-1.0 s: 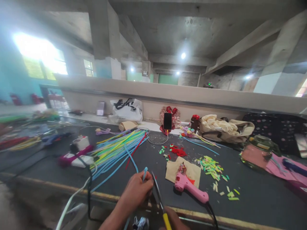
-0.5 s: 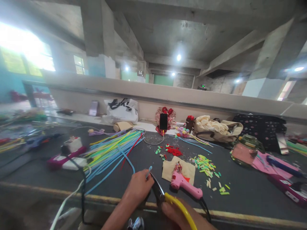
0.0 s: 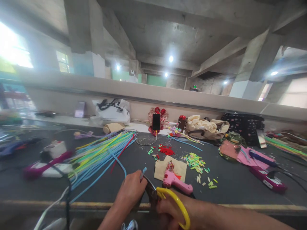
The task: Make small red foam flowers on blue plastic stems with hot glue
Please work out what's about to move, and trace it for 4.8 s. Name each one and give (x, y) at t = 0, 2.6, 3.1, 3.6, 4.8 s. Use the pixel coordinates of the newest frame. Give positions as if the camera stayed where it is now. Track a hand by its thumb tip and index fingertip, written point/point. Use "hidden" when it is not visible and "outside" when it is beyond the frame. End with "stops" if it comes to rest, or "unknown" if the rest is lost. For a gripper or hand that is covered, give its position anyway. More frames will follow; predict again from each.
blue pipe-cleaner stem with coiled tip: (143, 172) (163, 143) (160, 138) (162, 139) (156, 148)
scissors with yellow and red handles: (159, 194) hidden (158, 185) (155, 181) (150, 185)
left hand: (141, 178)/(143, 182) (165, 148)/(164, 146) (163, 144)/(162, 144) (166, 144)/(164, 147) (155, 153)/(155, 156)

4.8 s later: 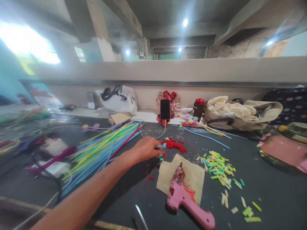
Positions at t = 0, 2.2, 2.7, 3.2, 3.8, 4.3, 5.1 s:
blue pipe-cleaner stem with coiled tip: (161, 146) (140, 187) (127, 183) (114, 165) (124, 174) (127, 180) (126, 178)
scissors with yellow and red handles: (142, 219) hidden (268, 188) (287, 214) stops
pile of green and yellow snippets: (218, 168) (218, 168) (218, 168) (218, 168) (218, 168) (211, 160) (212, 155)
left hand: (160, 154)/(161, 156) (143, 188)/(146, 185) (138, 182)/(141, 184) (127, 167)/(132, 169) (134, 173)/(136, 172) (135, 178)/(138, 177) (134, 174)/(138, 175)

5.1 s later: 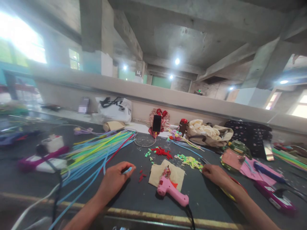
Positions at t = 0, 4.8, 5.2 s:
blue pipe-cleaner stem with coiled tip: (128, 171) hidden (133, 196)
left hand: (135, 167)/(136, 170) (121, 186)/(127, 187) (138, 194)/(138, 206)

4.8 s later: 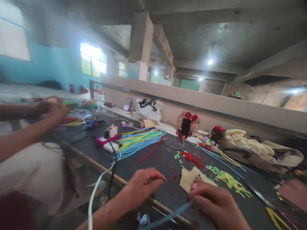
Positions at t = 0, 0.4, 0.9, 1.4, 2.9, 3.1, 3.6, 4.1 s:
blue pipe-cleaner stem with coiled tip: hidden (171, 192) (179, 195) (178, 194) (182, 181) (184, 182) (191, 188) (188, 205)
left hand: (159, 179)/(163, 181) (175, 192)/(175, 203) (180, 200)/(180, 214) (184, 201)/(184, 216) (181, 182)/(185, 187) (181, 185)/(185, 189) (188, 191)/(192, 197) (188, 211)/(194, 217)

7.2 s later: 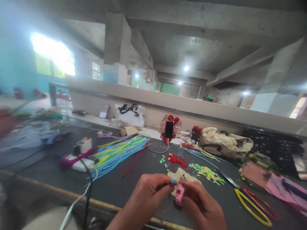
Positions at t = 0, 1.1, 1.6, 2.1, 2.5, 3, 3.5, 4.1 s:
blue pipe-cleaner stem with coiled tip: (173, 182) hidden (181, 207) (174, 193) (168, 186) (175, 188) (164, 191) (158, 208)
left hand: (174, 187)/(177, 196) (188, 212)/(184, 226) (183, 208)/(179, 219) (176, 199)/(174, 203) (171, 190)/(171, 194) (178, 191)/(176, 196) (168, 196)/(166, 197) (173, 215)/(176, 211)

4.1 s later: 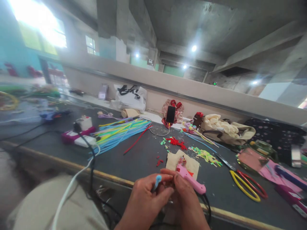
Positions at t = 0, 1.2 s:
blue pipe-cleaner stem with coiled tip: (157, 182) (143, 205)
left hand: (171, 188)/(175, 185) (153, 203)/(149, 213)
right hand: (176, 177)/(163, 174) (184, 185)/(179, 182)

